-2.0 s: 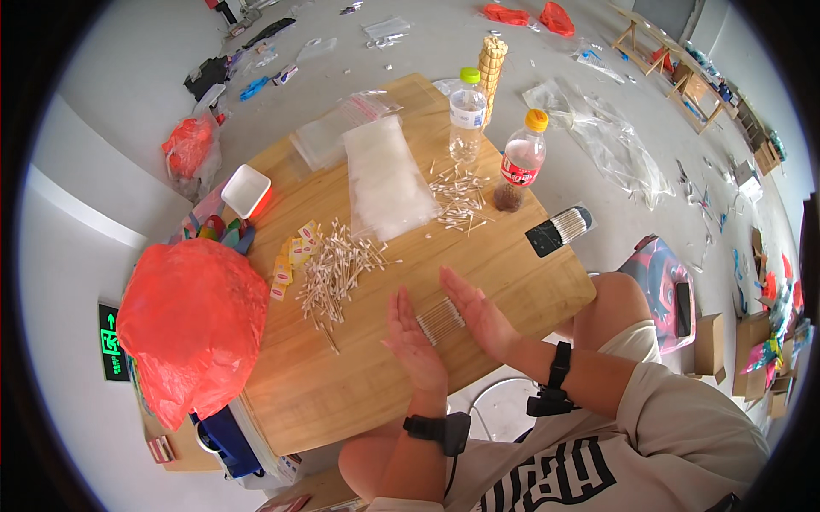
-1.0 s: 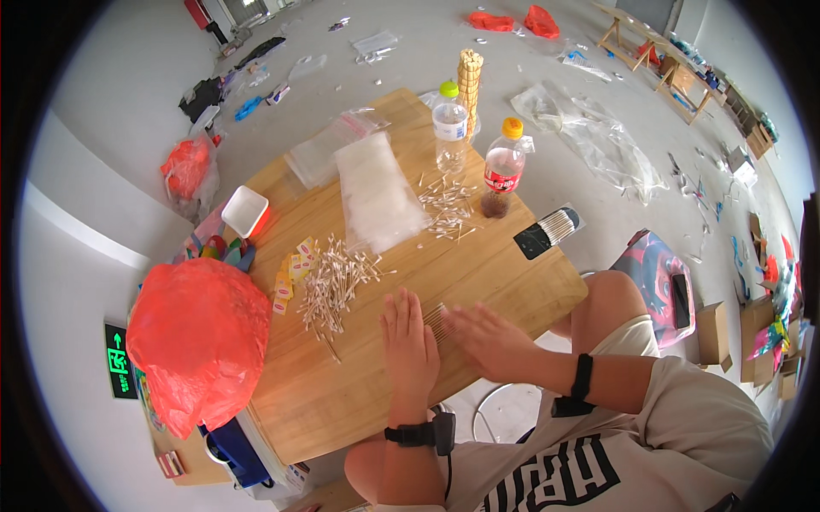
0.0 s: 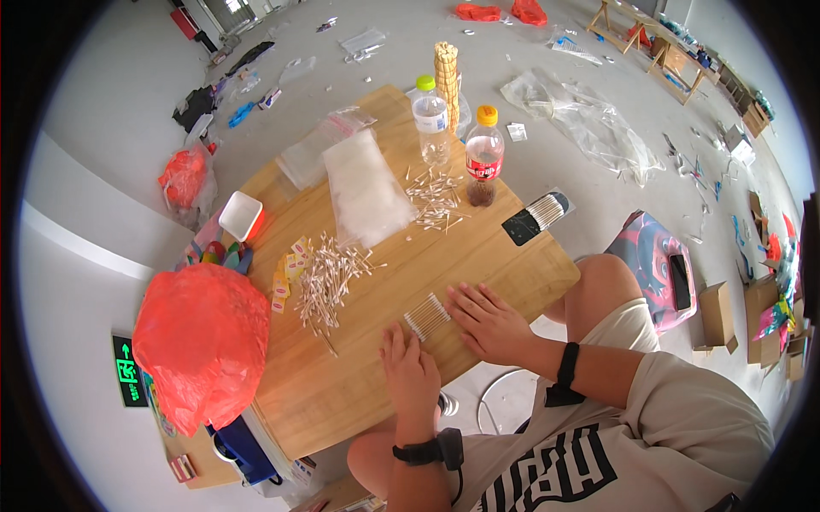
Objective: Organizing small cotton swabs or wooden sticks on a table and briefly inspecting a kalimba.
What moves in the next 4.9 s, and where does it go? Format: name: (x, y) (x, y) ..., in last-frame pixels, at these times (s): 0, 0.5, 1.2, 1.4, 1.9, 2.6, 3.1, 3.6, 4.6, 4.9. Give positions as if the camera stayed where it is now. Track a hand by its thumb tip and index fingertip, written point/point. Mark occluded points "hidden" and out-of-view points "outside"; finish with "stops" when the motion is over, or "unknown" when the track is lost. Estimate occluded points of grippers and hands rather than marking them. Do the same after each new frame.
row of cotton swabs: (427, 316) (426, 314) (430, 308) (423, 316) (432, 310) (436, 306) (435, 310) (437, 307) (485, 251) (500, 242)
small clear bag of cotton swabs: (547, 210) (547, 210) (547, 210) (547, 210) (547, 210) (547, 210) (547, 210) (547, 210) (527, 221) (531, 222)
left hand: (419, 353)/(414, 335) (422, 356)/(415, 333) (437, 322)/(408, 295) (398, 327)/(386, 298) (441, 323)/(411, 295) (445, 333)/(421, 301) (459, 328)/(422, 301) (456, 327)/(422, 301) (509, 269)/(471, 245) (518, 262)/(483, 236)
right hand: (464, 335)/(450, 304) (463, 334)/(448, 303) (468, 354)/(447, 324) (462, 358)/(443, 324) (469, 333)/(459, 296) (462, 349)/(444, 316) (465, 330)/(450, 306) (464, 323)/(447, 293) (535, 211)/(526, 224) (538, 201)/(529, 211)

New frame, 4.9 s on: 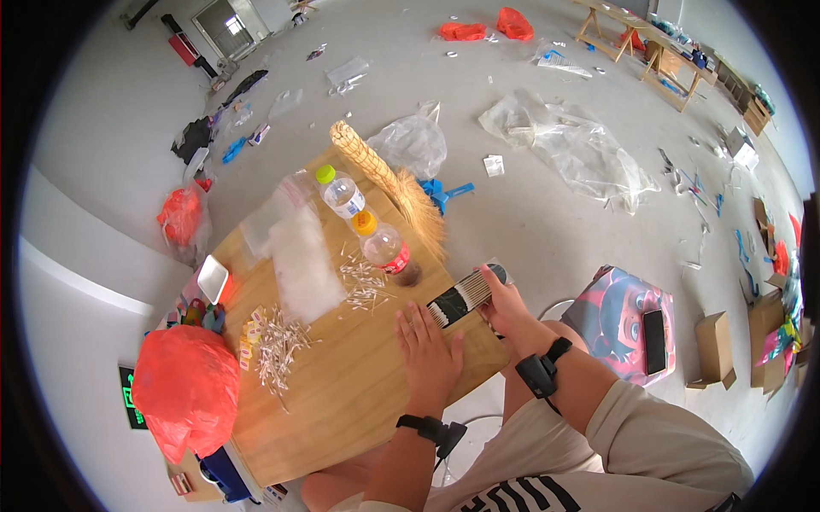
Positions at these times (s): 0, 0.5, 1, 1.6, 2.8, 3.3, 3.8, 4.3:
row of cotton swabs: (436, 315) (448, 306) (453, 303) (459, 298) (453, 304) (457, 300) (460, 296) (462, 295)
right hand: (484, 265)/(477, 274) (476, 268)/(480, 287) (480, 266)/(478, 284) (481, 267)/(480, 282) (492, 260)/(476, 253) (490, 261)/(475, 255) (492, 265)/(479, 260) (507, 282)/(497, 282)

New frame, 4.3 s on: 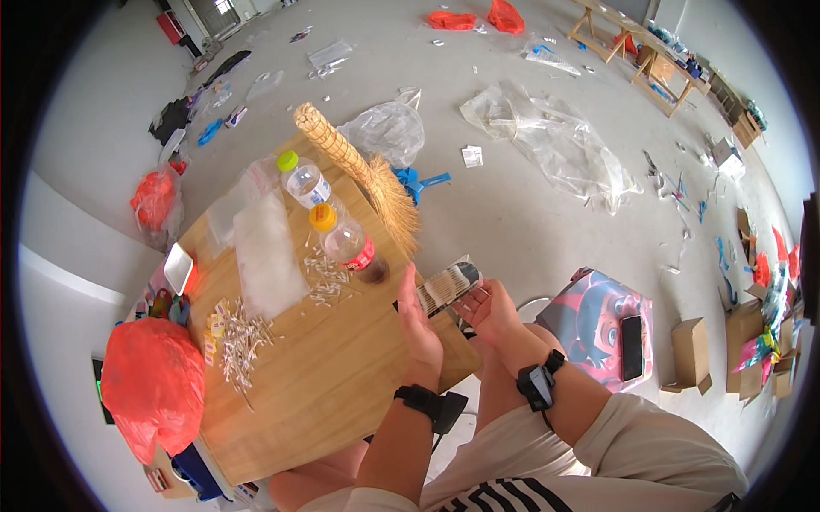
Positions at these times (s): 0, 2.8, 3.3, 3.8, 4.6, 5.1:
right hand: (481, 281)/(471, 280) (478, 280)/(477, 280) (475, 279)/(475, 279) (466, 259)/(456, 261) (475, 279)/(472, 287) (472, 279)/(472, 286)

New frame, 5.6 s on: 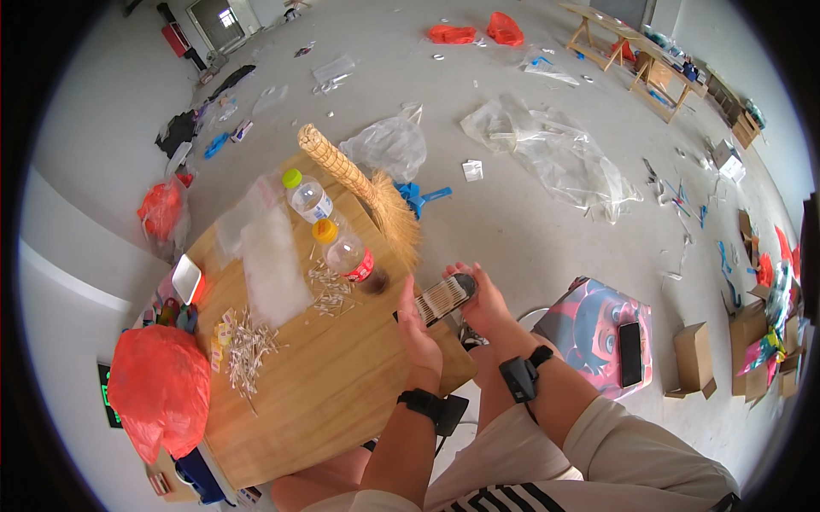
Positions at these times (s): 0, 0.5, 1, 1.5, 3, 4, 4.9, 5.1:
right hand: (473, 266)/(458, 266) (464, 274)/(452, 266) (469, 267)/(458, 259) (468, 269)/(454, 260) (462, 270)/(446, 261) (458, 273)/(444, 266) (465, 279)/(453, 270) (461, 271)/(455, 271)

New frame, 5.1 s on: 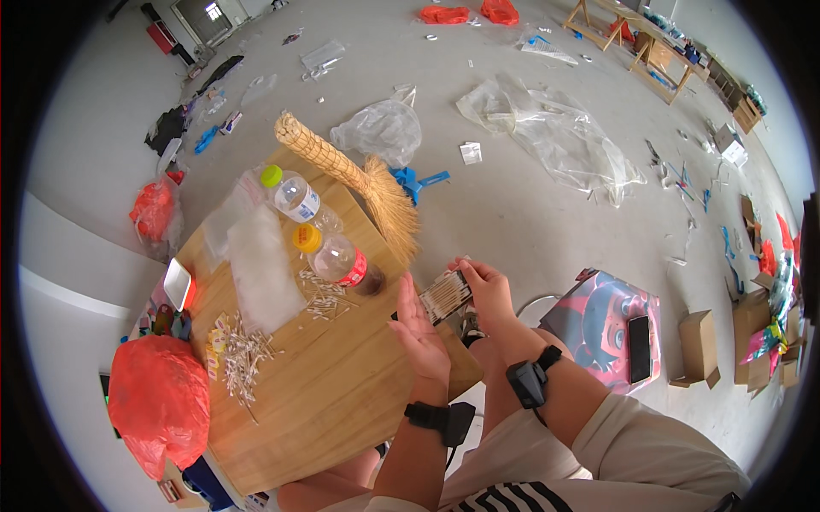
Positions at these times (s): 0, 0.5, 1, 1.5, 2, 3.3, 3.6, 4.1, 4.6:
right hand: (464, 264)/(457, 264) (464, 266)/(468, 272) (464, 271)/(470, 275) (464, 267)/(469, 274) (458, 268)/(463, 274) (465, 277)/(469, 296) (465, 279)/(468, 297) (465, 285)/(474, 303) (457, 268)/(456, 278)

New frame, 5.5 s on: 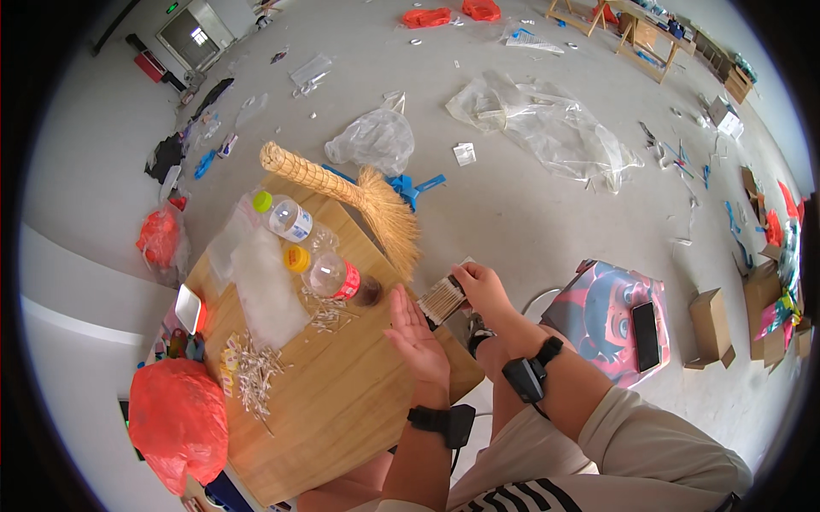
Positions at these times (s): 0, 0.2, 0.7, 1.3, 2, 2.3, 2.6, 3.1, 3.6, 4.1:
right hand: (452, 266)/(449, 279) (452, 269)/(446, 279) (462, 278)/(457, 282) (463, 281)/(462, 291) (464, 288)/(469, 302) (454, 288)/(461, 299) (460, 277)/(467, 279) (414, 358)/(411, 353) (414, 358)/(414, 353) (408, 356)/(411, 350)

